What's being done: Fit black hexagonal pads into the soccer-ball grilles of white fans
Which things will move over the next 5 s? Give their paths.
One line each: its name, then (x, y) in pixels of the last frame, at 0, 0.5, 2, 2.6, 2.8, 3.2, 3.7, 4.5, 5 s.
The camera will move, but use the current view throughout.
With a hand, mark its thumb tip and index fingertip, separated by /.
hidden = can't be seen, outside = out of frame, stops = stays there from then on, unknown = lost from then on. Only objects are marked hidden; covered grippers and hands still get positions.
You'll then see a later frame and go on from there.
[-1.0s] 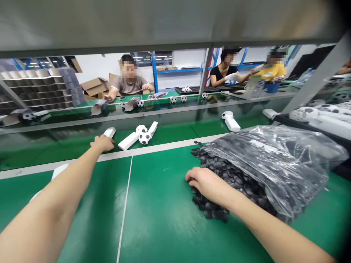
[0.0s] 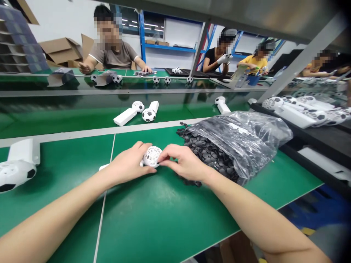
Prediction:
white soccer-ball handheld fan: (147, 158) (147, 158) (143, 156) (143, 156) (143, 155) (145, 155) (148, 154) (148, 149) (148, 150)
left hand: (157, 170)/(155, 148) (157, 167)/(157, 149) (145, 165)/(155, 146) (160, 166)/(155, 145) (160, 164)/(155, 146) (159, 167)/(158, 150) (158, 172)/(161, 151) (158, 169)/(161, 152) (157, 165)/(160, 151)
right hand: (162, 162)/(160, 163) (155, 166)/(154, 150) (169, 152)/(163, 153) (159, 162)/(162, 161) (158, 162)/(162, 160) (159, 152)/(165, 152) (180, 149)/(177, 150) (158, 163)/(153, 169) (155, 164)/(160, 153)

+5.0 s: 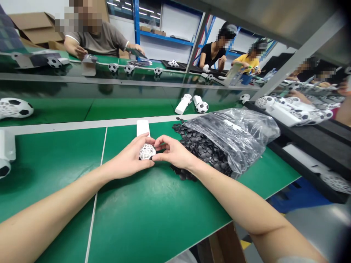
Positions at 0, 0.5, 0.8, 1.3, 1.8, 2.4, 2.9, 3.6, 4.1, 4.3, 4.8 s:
white soccer-ball handheld fan: (145, 144) (154, 144) (152, 144) (152, 143) (149, 146) (145, 149) (146, 141) (136, 96) stops
white soccer-ball handheld fan: (5, 153) (5, 153) (5, 153) (5, 153) (5, 153) (5, 153) (5, 153) (5, 153) (83, 160) (113, 152) (146, 148)
left hand: (153, 161)/(157, 145) (152, 160)/(154, 146) (152, 161)/(154, 148) (154, 161)/(153, 147) (146, 160)/(150, 144) (150, 163)/(152, 147) (149, 150)/(150, 139) outside (96, 161)/(99, 152) (116, 156)/(118, 148) (154, 155)/(151, 132)
right hand: (151, 159)/(157, 148) (150, 159)/(158, 151) (149, 160)/(157, 154) (170, 141)/(170, 140) (167, 145)/(165, 147) (151, 155)/(150, 158) (150, 147)/(154, 142) (163, 153)/(159, 153) (164, 150)/(160, 153) (165, 147)/(162, 150) (165, 142)/(164, 144)

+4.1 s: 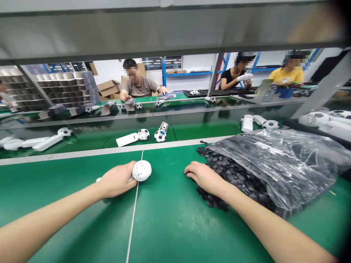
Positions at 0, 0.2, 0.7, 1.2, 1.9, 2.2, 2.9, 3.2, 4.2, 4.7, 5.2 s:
white soccer-ball handheld fan: (135, 172) (152, 169) (174, 167) (174, 165) (178, 167) (175, 168) (172, 166) (174, 166) (179, 163) stops
left hand: (136, 177)/(138, 170) (150, 174)/(151, 168) (180, 176)/(177, 155) (182, 177)/(178, 157) (171, 177)/(178, 160) (165, 175)/(179, 160) (183, 177)/(178, 161) (182, 181)/(180, 163) (177, 182)/(182, 166) (182, 182)/(183, 168) (181, 179)/(184, 170)
right hand: (189, 173)/(186, 175) (190, 170)/(188, 172) (189, 165)/(188, 166) (182, 174)/(184, 173) (195, 182)/(194, 180) (197, 177)/(195, 180) (181, 174)/(183, 174) (182, 171)/(186, 171) (191, 170)/(190, 170) (181, 174)/(181, 174) (179, 176)/(185, 175)

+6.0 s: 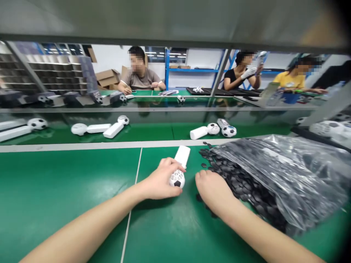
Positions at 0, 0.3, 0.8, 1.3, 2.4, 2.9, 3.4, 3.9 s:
white soccer-ball handheld fan: (179, 169) (177, 173) (185, 175) (186, 175) (187, 173) (190, 173) (192, 173) (194, 175)
left hand: (179, 192)/(186, 174) (178, 194)/(183, 171) (173, 188)/(183, 170) (174, 188)/(181, 170) (181, 184)/(182, 171) (181, 184)/(181, 170) (180, 185)/(180, 171) (179, 182)/(180, 171)
right hand: (203, 181)/(200, 183) (209, 175)/(202, 177) (190, 176)/(185, 174) (188, 178)/(186, 179) (181, 181)/(183, 182) (179, 180)/(185, 180) (178, 181)/(183, 178) (176, 181)/(182, 176)

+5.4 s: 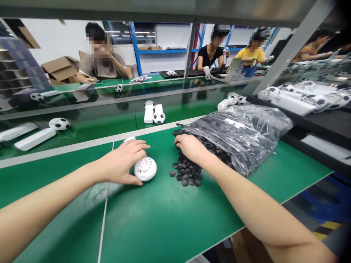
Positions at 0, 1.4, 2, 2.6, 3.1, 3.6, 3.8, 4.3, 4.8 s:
white soccer-ball handheld fan: (141, 162) (141, 160) (137, 157) (132, 158) (138, 156) stops
left hand: (143, 183)/(148, 160) (148, 168)/(151, 148) (136, 161)/(151, 145) (156, 166)/(151, 148) (154, 167)/(153, 150) (156, 172)/(155, 152) (156, 172)/(157, 152) (150, 173)/(158, 156) (148, 173)/(158, 155)
right hand: (179, 144)/(175, 146) (175, 148)/(176, 146) (173, 148)/(168, 148) (153, 162)/(154, 158) (150, 163)/(155, 156) (172, 145)/(173, 142) (178, 145)/(178, 143) (178, 147)/(175, 144) (163, 154)/(159, 155)

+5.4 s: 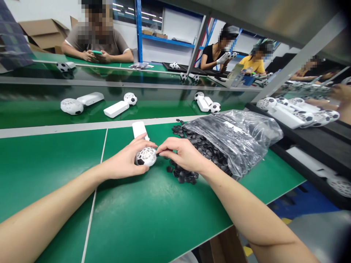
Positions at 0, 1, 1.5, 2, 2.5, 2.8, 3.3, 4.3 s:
white soccer-ball handheld fan: (144, 148) (145, 145) (150, 149) (151, 148) stops
left hand: (146, 166)/(156, 149) (154, 166)/(149, 145) (142, 165)/(151, 146) (147, 164)/(148, 148) (151, 160)/(148, 147) stops
right hand: (160, 154)/(157, 156) (166, 159)/(166, 156) (162, 155)/(155, 154) (154, 158)/(153, 159) (151, 157)/(153, 157) stops

